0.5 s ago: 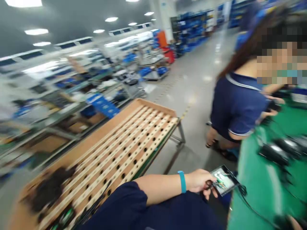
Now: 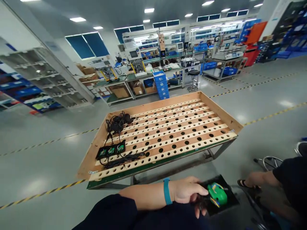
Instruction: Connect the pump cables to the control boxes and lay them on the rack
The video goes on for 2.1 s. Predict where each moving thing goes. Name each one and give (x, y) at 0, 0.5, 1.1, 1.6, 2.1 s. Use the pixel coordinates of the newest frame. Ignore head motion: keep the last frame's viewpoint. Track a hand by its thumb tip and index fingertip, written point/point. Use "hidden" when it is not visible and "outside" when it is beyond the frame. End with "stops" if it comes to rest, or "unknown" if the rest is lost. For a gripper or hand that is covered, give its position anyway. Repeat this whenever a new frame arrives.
black pump with cable: hidden (179, 126) (129, 120) (130, 124) (124, 122)
black control box with green circuit board: (218, 195) (133, 141) (131, 148) stops
left hand: (206, 196)/(211, 199) (129, 143)/(131, 143) (131, 145)/(128, 146) (134, 150)/(128, 143) (136, 149)/(131, 140)

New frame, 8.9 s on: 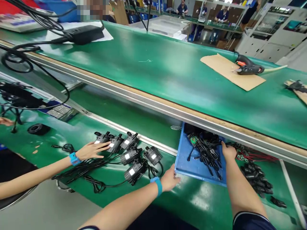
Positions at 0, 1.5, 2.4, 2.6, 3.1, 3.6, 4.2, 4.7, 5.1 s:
blue plastic tray of control boxes: (201, 153) (204, 143) stops
black pump with cable: (135, 171) (135, 171) (135, 171) (136, 178) (135, 187) stops
black control box with green circuit board: hidden (179, 157) (191, 190) (188, 199) hidden hidden hidden hidden hidden
left hand: (178, 179)/(178, 170) (96, 206)/(91, 209) outside outside outside outside outside outside outside
right hand: (222, 142)/(224, 148) (199, 227)/(204, 229) (167, 186)/(168, 180) (164, 195)/(164, 192) (169, 229)/(168, 219) outside outside outside outside

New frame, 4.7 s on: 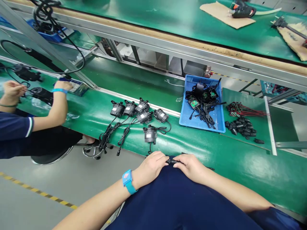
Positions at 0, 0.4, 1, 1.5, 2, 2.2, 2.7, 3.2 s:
left hand: (167, 163)/(171, 160) (170, 162)/(173, 160) (167, 162)/(168, 164) (165, 163)/(166, 164) (165, 163)/(166, 167) (166, 162)/(167, 166) (165, 161)/(164, 160) (167, 171)/(155, 143)
right hand: (174, 165)/(171, 163) (174, 165)/(172, 164) (167, 162)/(172, 166) (166, 164)/(170, 167) (166, 167)/(170, 167) (166, 164)/(172, 170) (161, 158)/(167, 164) (133, 141)/(132, 142)

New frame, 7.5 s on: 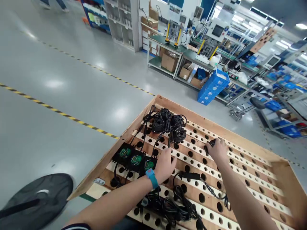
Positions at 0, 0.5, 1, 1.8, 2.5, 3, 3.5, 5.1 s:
black pump with cable: (178, 134) (180, 130) (175, 129) (171, 129) (174, 131) stops
black pump with cable: (212, 146) (214, 148) (214, 148) (214, 148) (209, 142) (188, 129) (186, 128) (192, 130)
black control box with green circuit board: (168, 165) (162, 170) (162, 170) (162, 170) (188, 175) (184, 173) (181, 171) hidden
left hand: (176, 157)/(175, 152) (166, 146)/(167, 147) (165, 145)/(166, 147) (166, 145)/(163, 145) (178, 176)/(180, 178) (181, 175)/(176, 181) (177, 176)/(175, 179) unknown
right hand: (206, 142)/(213, 139) (177, 135)/(182, 128) (171, 133)/(178, 126) (168, 134)/(176, 126) (210, 144)/(212, 140) (192, 131)/(188, 125) (188, 131)/(185, 125) (202, 197)/(202, 196)

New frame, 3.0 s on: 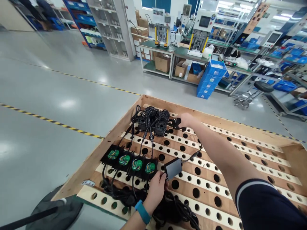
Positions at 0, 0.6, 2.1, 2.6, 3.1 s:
right hand: (180, 125)/(177, 120) (178, 126)/(174, 120) (193, 193)/(194, 192) (193, 131)/(191, 131) (170, 128)/(168, 127)

